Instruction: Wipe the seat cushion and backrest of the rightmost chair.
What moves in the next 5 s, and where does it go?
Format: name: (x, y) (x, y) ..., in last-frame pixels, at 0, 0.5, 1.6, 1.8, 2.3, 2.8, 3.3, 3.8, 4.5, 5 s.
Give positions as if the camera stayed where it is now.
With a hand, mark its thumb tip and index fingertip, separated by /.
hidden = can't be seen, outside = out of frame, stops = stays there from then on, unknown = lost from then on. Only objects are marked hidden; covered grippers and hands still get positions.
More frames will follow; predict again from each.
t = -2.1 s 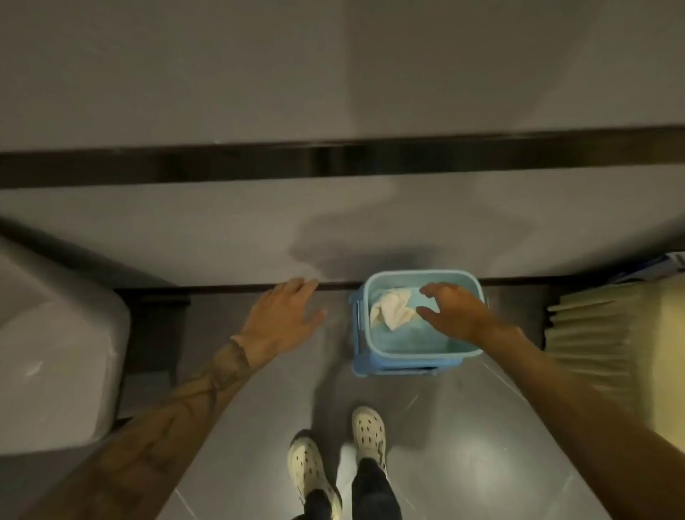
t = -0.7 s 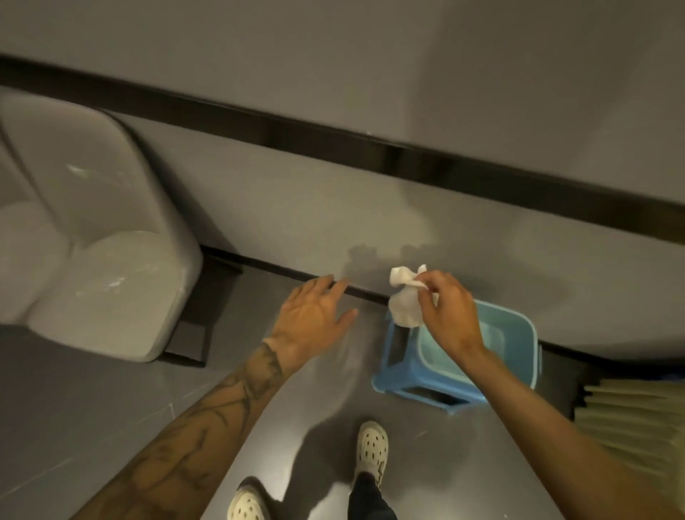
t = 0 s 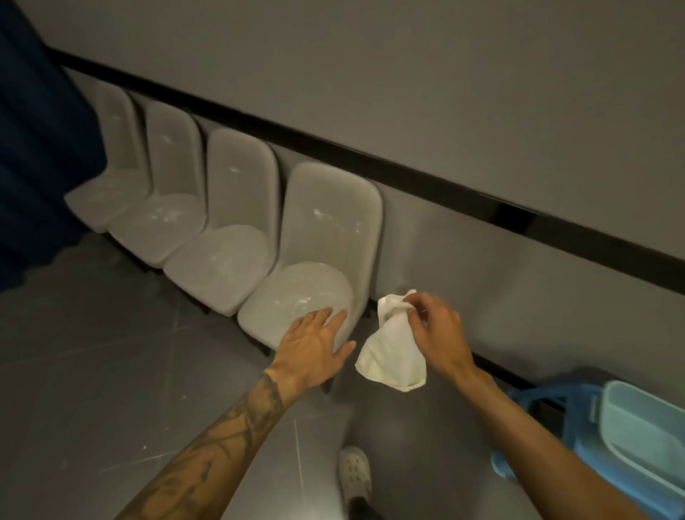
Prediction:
white cloth: (393, 346) (306, 291) (316, 314) (318, 313) (323, 312) (321, 311) (329, 312) (328, 313) (329, 301) (338, 291)
left hand: (351, 339)/(341, 305) (264, 290)/(263, 269) (265, 308)/(265, 299) stops
right hand: (410, 310)/(403, 308) (312, 276)/(309, 273) (306, 313)/(316, 309) (307, 310)/(320, 298) (313, 309)/(323, 298) (313, 309)/(321, 298) (321, 309)/(329, 297) (321, 309)/(330, 297) (321, 299)/(330, 289) (332, 288)/(340, 280)

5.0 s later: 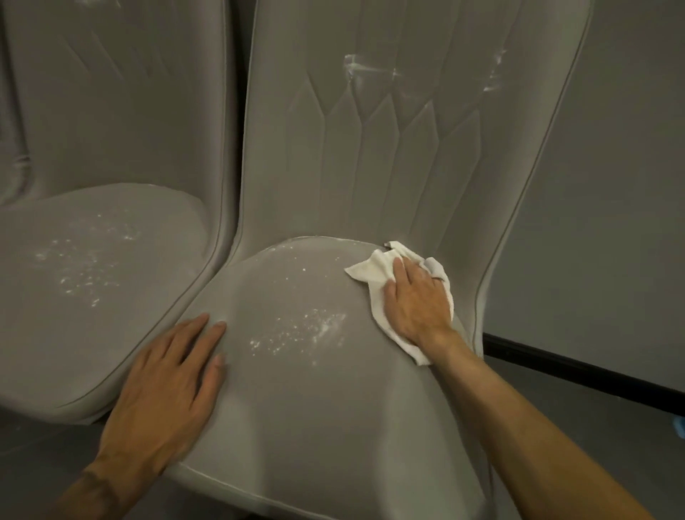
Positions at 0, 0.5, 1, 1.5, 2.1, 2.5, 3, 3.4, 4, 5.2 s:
white cloth: (404, 289) (365, 300) (285, 373) (291, 376) (371, 312) (405, 307) (380, 276) (362, 270) (384, 275) (346, 261)
left hand: (220, 358)/(220, 330) (218, 360)/(220, 328) (215, 362)/(216, 330) (206, 360)/(216, 330) (214, 354)/(216, 326) stops
right hand: (392, 281)/(400, 262) (347, 298)/(350, 269) (263, 388)/(260, 345) (276, 381)/(273, 337) (352, 310)/(364, 282) (393, 303)/(407, 281) (364, 268)/(381, 260) (345, 261)/(365, 256) (373, 263)/(382, 256) (338, 248)/(344, 251)

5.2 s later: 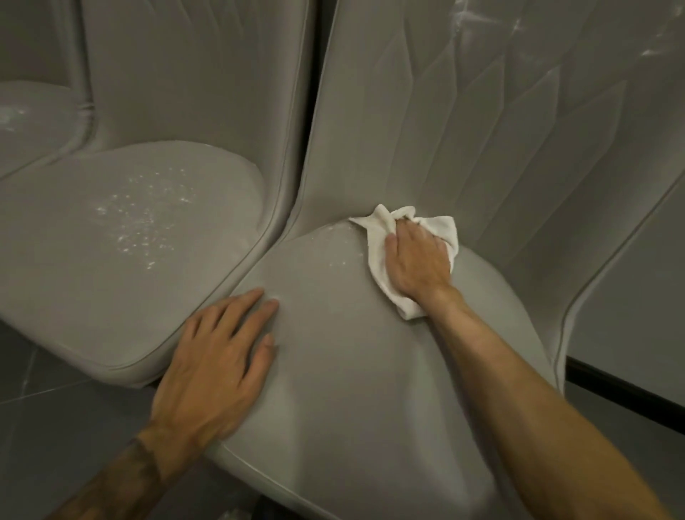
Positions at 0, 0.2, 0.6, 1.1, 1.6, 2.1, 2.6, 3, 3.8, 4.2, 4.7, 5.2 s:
white cloth: (406, 250) (372, 251) (337, 261) (348, 258) (359, 252) (322, 273) (216, 410) (386, 285) (347, 256) (510, 166) outside outside
left hand: (267, 337)/(269, 305) (266, 337)/(268, 306) (265, 337)/(267, 306) (257, 335)/(253, 300) (220, 310)/(215, 286) (218, 307)/(216, 282) (192, 297)/(210, 270) (249, 310)/(254, 287) (299, 216)/(304, 201) (341, 112)/(344, 59) outside outside
right hand: (401, 235)/(404, 238) (357, 237)/(357, 223) (316, 253)/(319, 229) (332, 260)/(333, 234) (344, 253)/(352, 230) (295, 277)/(306, 244) (172, 431)/(172, 389) (373, 282)/(382, 260) (337, 240)/(341, 222) (504, 169)/(552, 140) outside outside

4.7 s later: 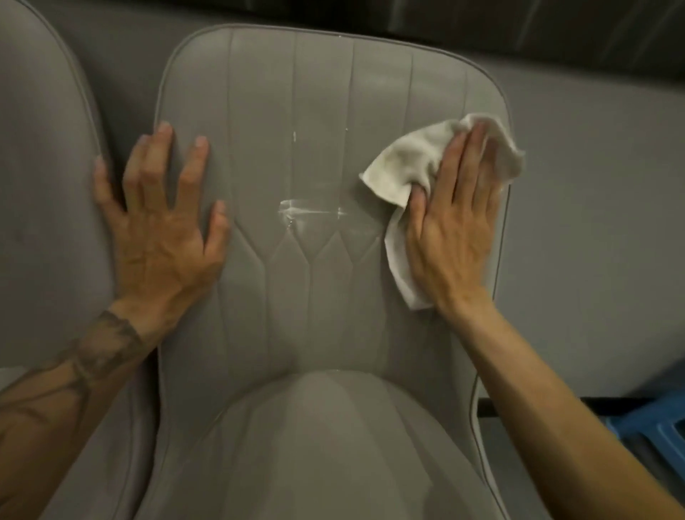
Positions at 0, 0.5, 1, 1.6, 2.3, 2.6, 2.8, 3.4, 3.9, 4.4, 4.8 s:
white cloth: (439, 188) (446, 126) (458, 99) (421, 203) (363, 330) (370, 296) (357, 321) (383, 174) (389, 146) (382, 108) (385, 122)
right hand: (427, 185)/(475, 140) (432, 123)/(479, 64) (439, 89)/(493, 39) (405, 207)/(445, 156) (354, 345)/(371, 304) (359, 296)/(390, 260) (351, 325)/(376, 285) (369, 176)/(404, 130) (382, 143)/(404, 89) (379, 97)/(408, 39) (376, 118)/(408, 62)

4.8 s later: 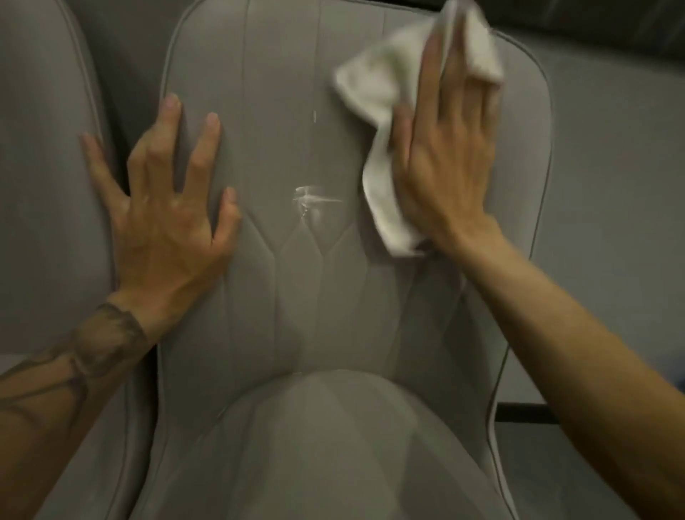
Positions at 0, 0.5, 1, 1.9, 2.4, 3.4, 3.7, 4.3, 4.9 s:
white cloth: (415, 105) (409, 122) (371, 211) (367, 192) (335, 109) (295, 114) (293, 218) (282, 252) (267, 292)
left hand: (221, 187)/(197, 116) (222, 187)/(199, 116) (223, 186)/(198, 118) (223, 186)/(198, 117) (212, 184)/(185, 100) (171, 145)/(140, 74) (172, 145)/(140, 76) (172, 147)/(141, 76) (173, 143)/(140, 86)
right hand: (406, 100)/(446, 37) (399, 121)/(441, 61) (362, 210)/(395, 160) (357, 197)/(391, 149) (324, 106)/(356, 45) (292, 114)/(324, 62) (289, 215)/(300, 159) (275, 252)/(297, 202) (261, 296)/(266, 248)

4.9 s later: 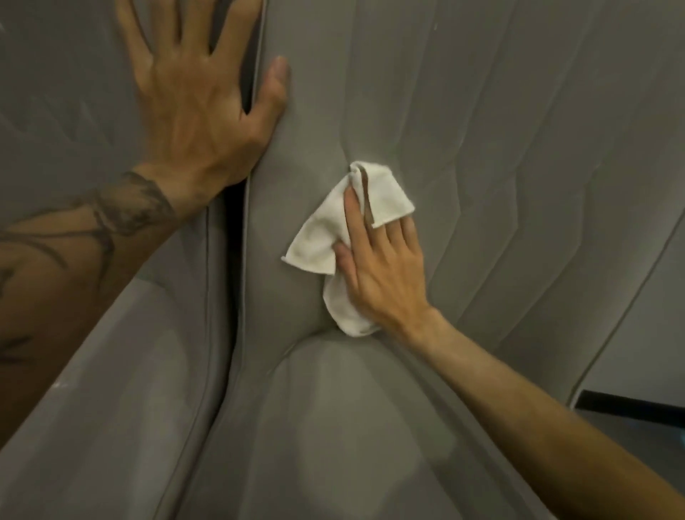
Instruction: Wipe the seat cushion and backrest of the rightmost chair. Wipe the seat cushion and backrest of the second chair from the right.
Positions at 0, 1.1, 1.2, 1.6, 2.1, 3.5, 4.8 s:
white cloth: (348, 236) (305, 41) (298, 13) (305, 63) (265, 139) (103, 471) (120, 421)
left hand: (274, 53)/outside (221, 77)/(229, 12) (227, 78)/(230, 10) (233, 86)/(234, 14) (218, 339)/(191, 282) outside outside
right hand: (341, 239)/(353, 187) outside outside (291, 44)/outside (259, 133)/(255, 62) (56, 467)/(108, 391) (79, 407)/(126, 358)

